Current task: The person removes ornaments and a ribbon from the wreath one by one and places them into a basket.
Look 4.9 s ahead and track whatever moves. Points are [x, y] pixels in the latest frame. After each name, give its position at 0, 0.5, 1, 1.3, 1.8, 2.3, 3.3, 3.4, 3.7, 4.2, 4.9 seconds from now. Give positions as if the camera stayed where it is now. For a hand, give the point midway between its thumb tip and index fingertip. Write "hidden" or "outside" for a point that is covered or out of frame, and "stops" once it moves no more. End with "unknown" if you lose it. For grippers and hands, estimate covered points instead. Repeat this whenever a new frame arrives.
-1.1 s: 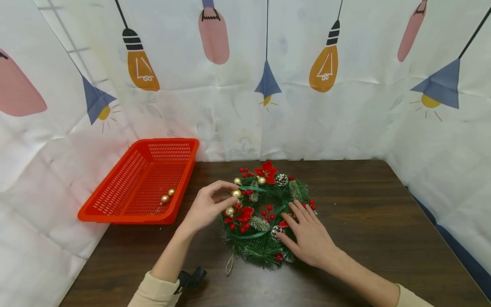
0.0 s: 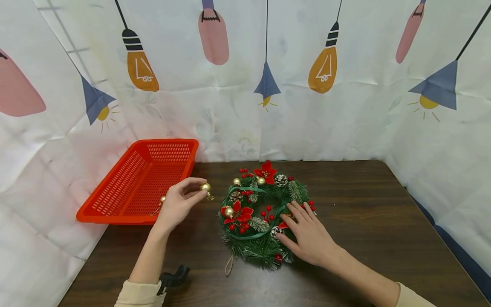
small gold ball ornament: [206, 188] [196, 186] [180, 184] [172, 185] [162, 185] [167, 204] hidden hidden hidden hidden hidden
left hand: [198, 189] [187, 187] [171, 184] [163, 185] [153, 186] [153, 188] [197, 197] [204, 199] [215, 202] [221, 208] [223, 212]

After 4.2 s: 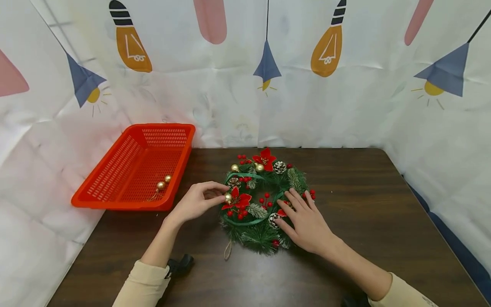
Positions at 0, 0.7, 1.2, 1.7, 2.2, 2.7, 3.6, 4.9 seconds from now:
small gold ball ornament: [228, 197] [227, 198] [229, 199] [234, 199] [241, 201] [244, 202] [230, 193] [187, 174]
left hand: [219, 196] [221, 200] [222, 201] [228, 202] [235, 203] [238, 204] [222, 195] [176, 175]

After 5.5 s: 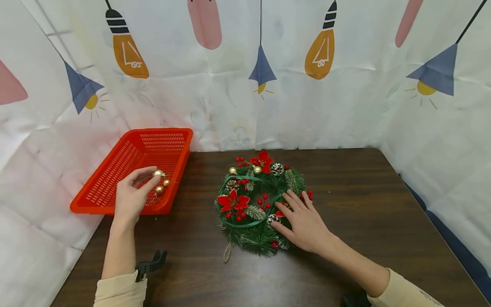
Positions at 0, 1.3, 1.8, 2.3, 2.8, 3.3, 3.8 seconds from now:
small gold ball ornament: [158, 174] [162, 194] stops
left hand: [148, 173] [151, 172] [187, 171] [214, 173] [222, 169] [226, 170] [226, 170]

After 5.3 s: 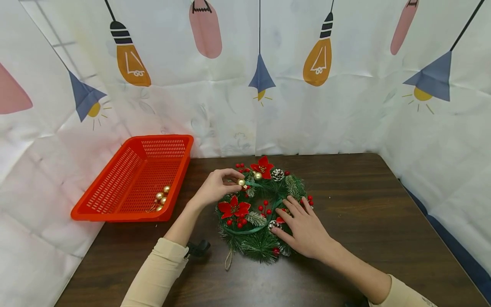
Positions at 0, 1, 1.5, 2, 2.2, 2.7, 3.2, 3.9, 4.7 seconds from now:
small gold ball ornament: [241, 182] [242, 178] [231, 176] [216, 175] [208, 172] [185, 168] [166, 169] [151, 178] [157, 189]
left hand: [235, 184] [235, 180] [223, 177] [208, 176] [199, 173] [176, 168] [156, 169] [143, 176] [148, 190]

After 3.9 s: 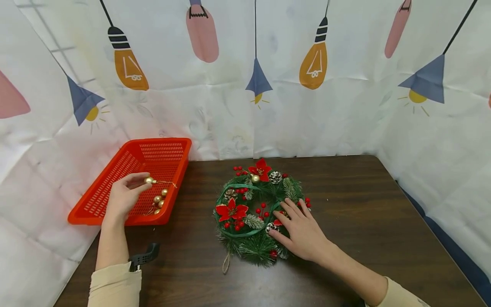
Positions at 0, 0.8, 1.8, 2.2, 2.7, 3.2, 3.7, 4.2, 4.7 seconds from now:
small gold ball ornament: [149, 181] [154, 192] [149, 198] stops
left hand: [140, 179] [146, 193] [154, 185] [170, 174] [197, 171] [217, 169] [236, 173] [244, 176] [250, 179]

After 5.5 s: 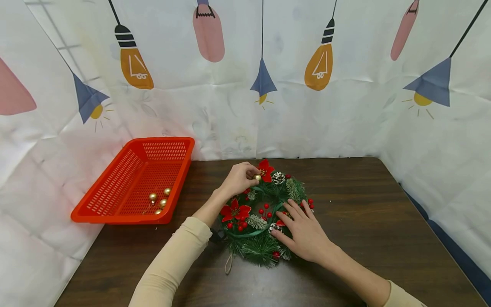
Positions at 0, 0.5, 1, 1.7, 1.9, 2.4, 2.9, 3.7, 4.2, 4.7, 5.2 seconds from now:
small gold ball ornament: [258, 177] [254, 170] [248, 164] [241, 163] [239, 162] [233, 165] [222, 166] [189, 163] [169, 163] [155, 171] [159, 183]
left hand: [252, 179] [248, 171] [243, 164] [235, 162] [233, 162] [227, 164] [214, 165] [180, 161] [157, 161] [144, 170] [150, 182]

